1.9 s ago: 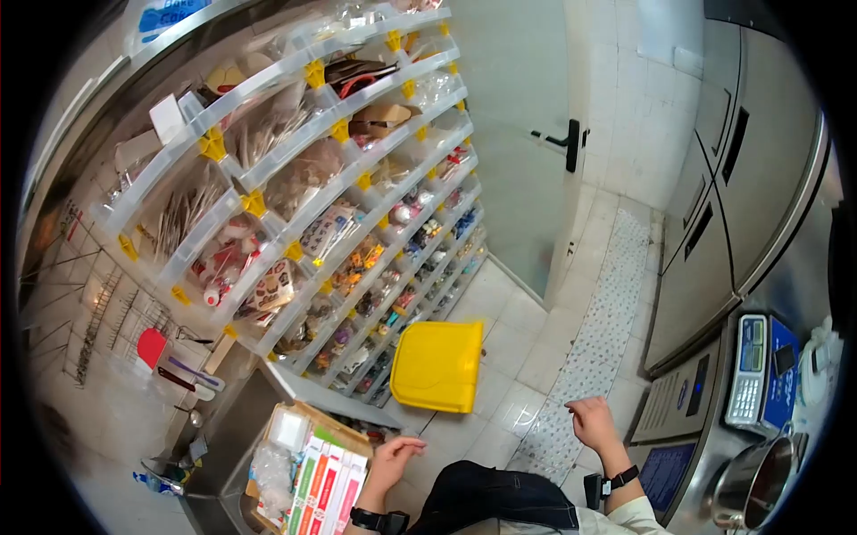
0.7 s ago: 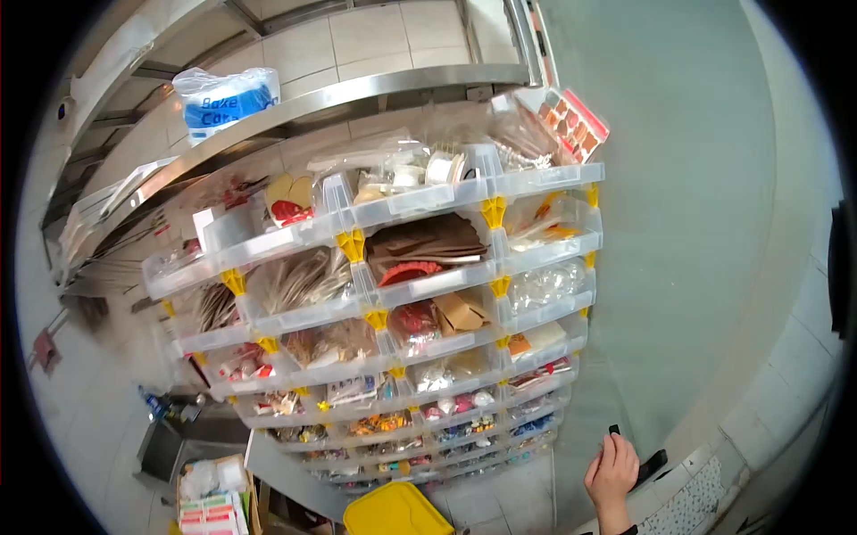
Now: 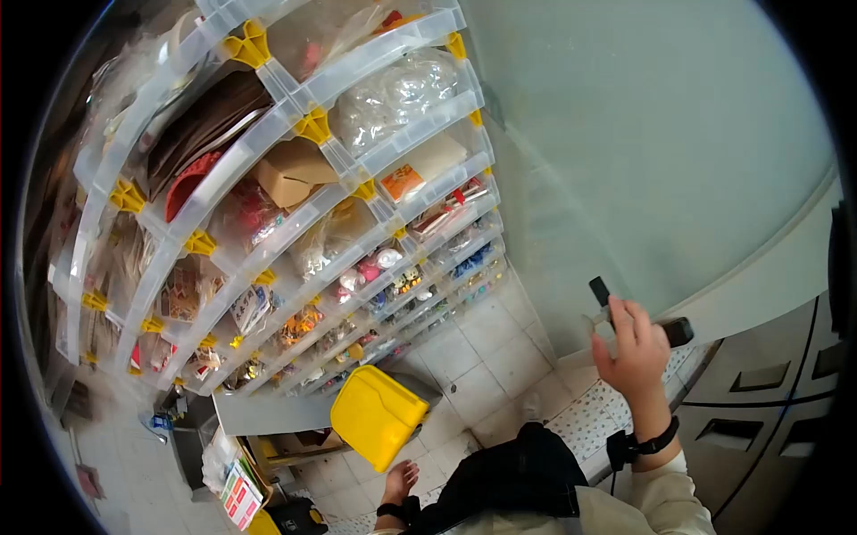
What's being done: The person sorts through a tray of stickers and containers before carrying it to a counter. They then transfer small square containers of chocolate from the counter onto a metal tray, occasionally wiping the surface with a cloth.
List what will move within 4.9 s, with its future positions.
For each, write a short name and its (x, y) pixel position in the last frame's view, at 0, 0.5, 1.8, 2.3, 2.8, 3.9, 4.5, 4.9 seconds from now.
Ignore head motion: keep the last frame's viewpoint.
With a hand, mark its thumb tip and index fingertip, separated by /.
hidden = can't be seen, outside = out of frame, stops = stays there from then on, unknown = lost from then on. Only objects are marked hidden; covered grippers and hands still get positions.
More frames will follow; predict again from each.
frosted glass door with black handle: (643, 174) (639, 186) (612, 242) stops
left hand: (403, 458)/(410, 456) (407, 451)/(412, 449) (443, 462)/(445, 461) (442, 481)/(442, 483) (412, 496)/(421, 502) outside outside outside
right hand: (601, 331)/(618, 294) (624, 312)/(638, 281) (562, 424)/(567, 416) (522, 468)/(537, 456) (515, 463)/(536, 457) (374, 501)/(376, 495) (324, 516)/(327, 512) outside

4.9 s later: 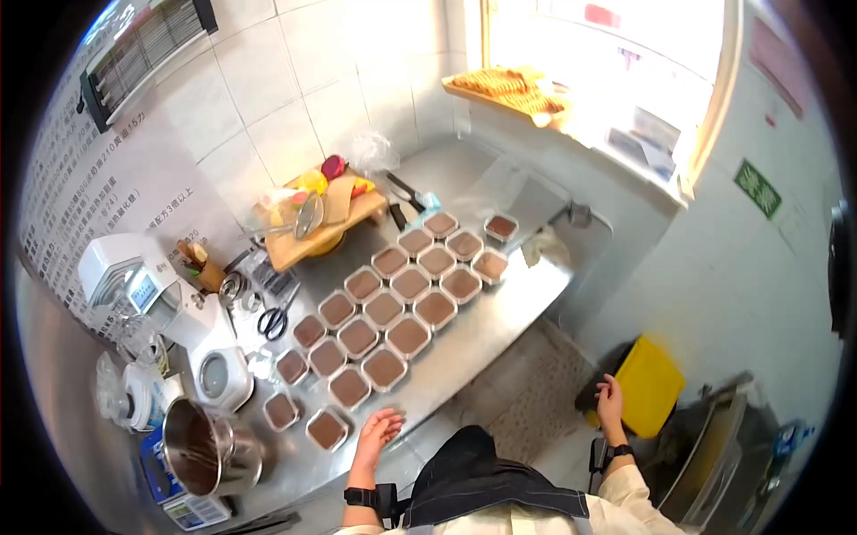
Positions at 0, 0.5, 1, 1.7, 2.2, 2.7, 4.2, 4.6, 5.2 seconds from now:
clear plastic bag: (495, 190) (495, 190) (495, 190) (353, 254) stops
square foil container of chocolate: (490, 265) (490, 265) (490, 265) (490, 265) (490, 265) (490, 265) (518, 205) stops
left hand: (386, 416)/(393, 408) (423, 311)/(429, 304) (434, 358)/(429, 357) (429, 370)/(426, 368) (429, 356)/(427, 354) (433, 339)/(431, 336) (442, 348)/(440, 346) (438, 361)/(434, 359) (438, 359)/(434, 357)
right hand: (605, 383)/(605, 372) (532, 212)/(529, 191) (506, 213)/(489, 193) (377, 221)/(373, 220) (472, 194)/(465, 189) (498, 231)/(498, 219) (530, 215)/(504, 191) (533, 216)/(504, 196) (530, 227)/(503, 204)

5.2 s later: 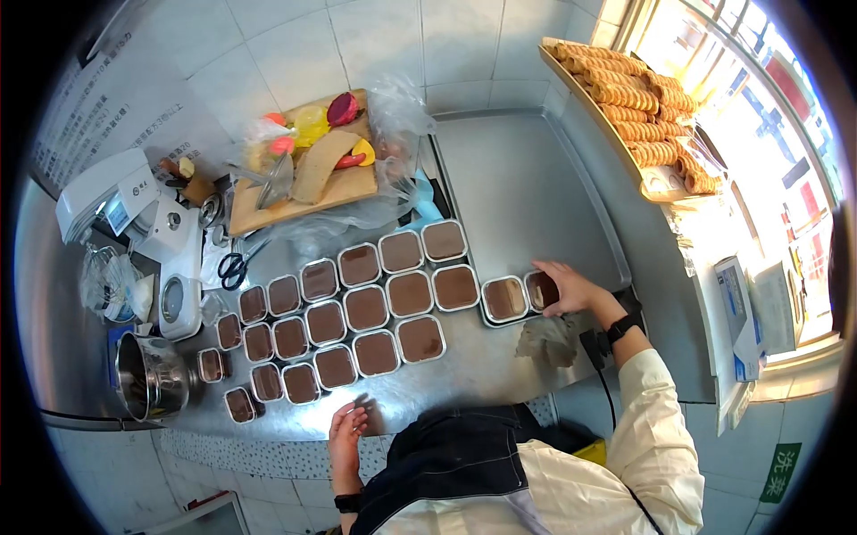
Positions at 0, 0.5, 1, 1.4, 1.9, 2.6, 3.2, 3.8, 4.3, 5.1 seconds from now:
square foil container of chocolate: (455, 288) (451, 288) (474, 255) (489, 252) stops
square foil container of chocolate: (443, 241) (443, 241) (443, 241) (443, 241) (440, 241) (439, 236) (474, 210) (481, 218) stops
square foil container of chocolate: (400, 251) (400, 251) (400, 251) (400, 251) (400, 251) (400, 251) (400, 251) (400, 251) (395, 252) (532, 233)
right hand: (549, 311)/(536, 260) (457, 312)/(438, 263) (481, 274)/(461, 220) (496, 273)/(478, 224) (447, 255)/(439, 214) (451, 250)/(430, 211) (482, 228)/(466, 186) (453, 217)/(448, 188) (402, 268)/(378, 224) (544, 250)/(529, 206)

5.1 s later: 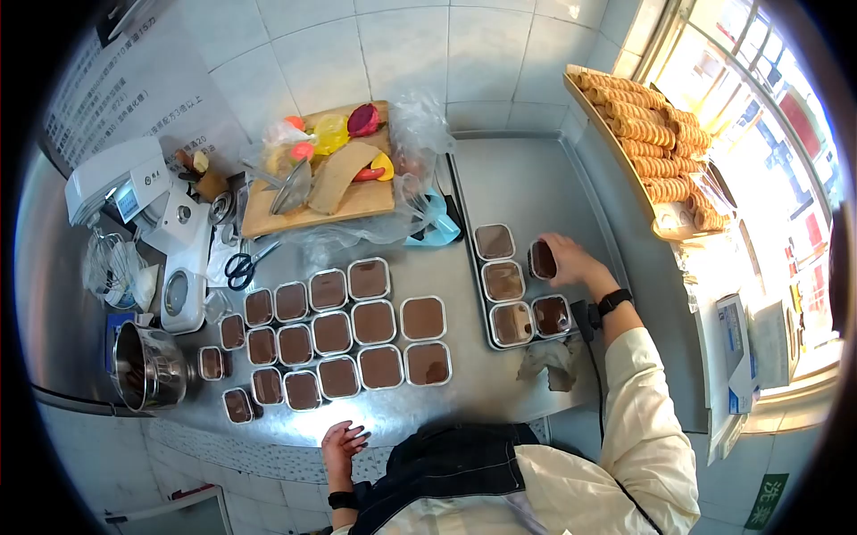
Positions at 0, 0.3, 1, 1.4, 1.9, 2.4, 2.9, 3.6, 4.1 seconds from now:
square foil container of chocolate: (423, 318) (423, 318) (416, 319) (431, 299) (534, 229) (531, 238) stops
square foil container of chocolate: (427, 364) (427, 364) (427, 364) (427, 364) (427, 364) (427, 364) (425, 368) (425, 369) (561, 287)
right hand: (553, 277)/(542, 233) (545, 288)/(527, 248) (427, 334)/(411, 288) (443, 319)/(435, 264) (525, 231)/(555, 204) (531, 233)/(557, 218) (443, 389)/(417, 343) (435, 388)/(417, 342) (549, 304)/(584, 266)

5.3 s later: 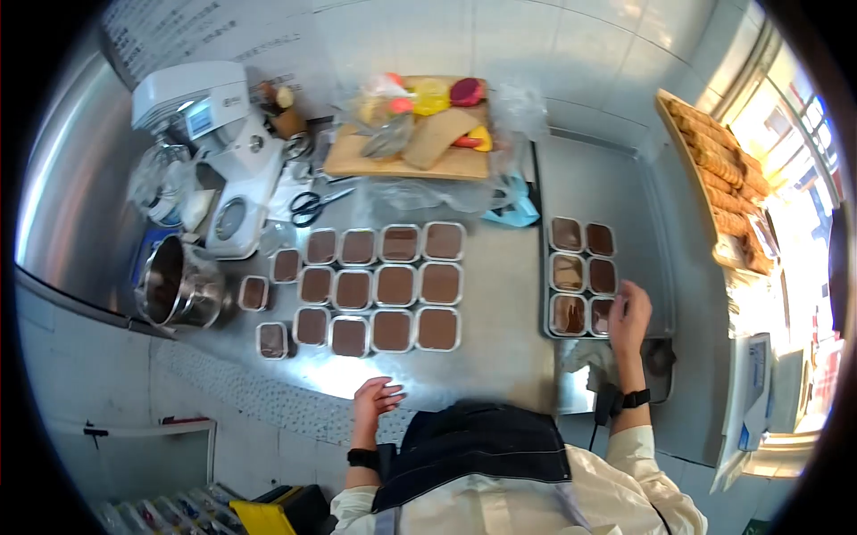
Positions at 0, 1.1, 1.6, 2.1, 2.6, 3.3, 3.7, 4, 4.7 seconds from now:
square foil container of chocolate: (438, 328) (482, 352) (672, 309) (661, 316) stops
square foil container of chocolate: (441, 284) (441, 284) (441, 284) (441, 284) (441, 284) (440, 288) (458, 307) (487, 301) (633, 273)
right hand: (622, 295)/(636, 275) (490, 375)/(497, 326) (662, 313)/(688, 301) (658, 313)/(680, 303) (664, 306)/(680, 295) (440, 304)/(454, 261) (460, 327)/(481, 283) (492, 324)/(515, 281) (626, 273)/(654, 270)

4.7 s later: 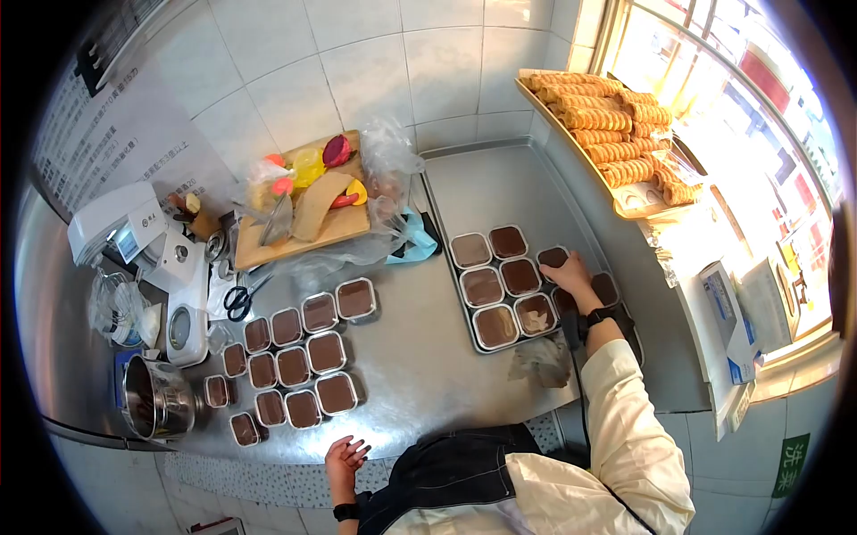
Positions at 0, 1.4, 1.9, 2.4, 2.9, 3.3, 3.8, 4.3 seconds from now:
square foil container of chocolate: (355, 298) (348, 299) (474, 252) (585, 248) (584, 254) (580, 260) stops
square foil container of chocolate: (319, 312) (319, 312) (319, 312) (319, 312) (319, 312) (319, 312) (317, 311) (352, 305)
right hand: (543, 265)/(574, 249) (354, 317)/(343, 269) (469, 266)/(492, 228) (573, 249)/(605, 232) (576, 257)/(602, 243) (478, 261)/(468, 249) (317, 325)/(320, 278) (355, 321)/(359, 286)

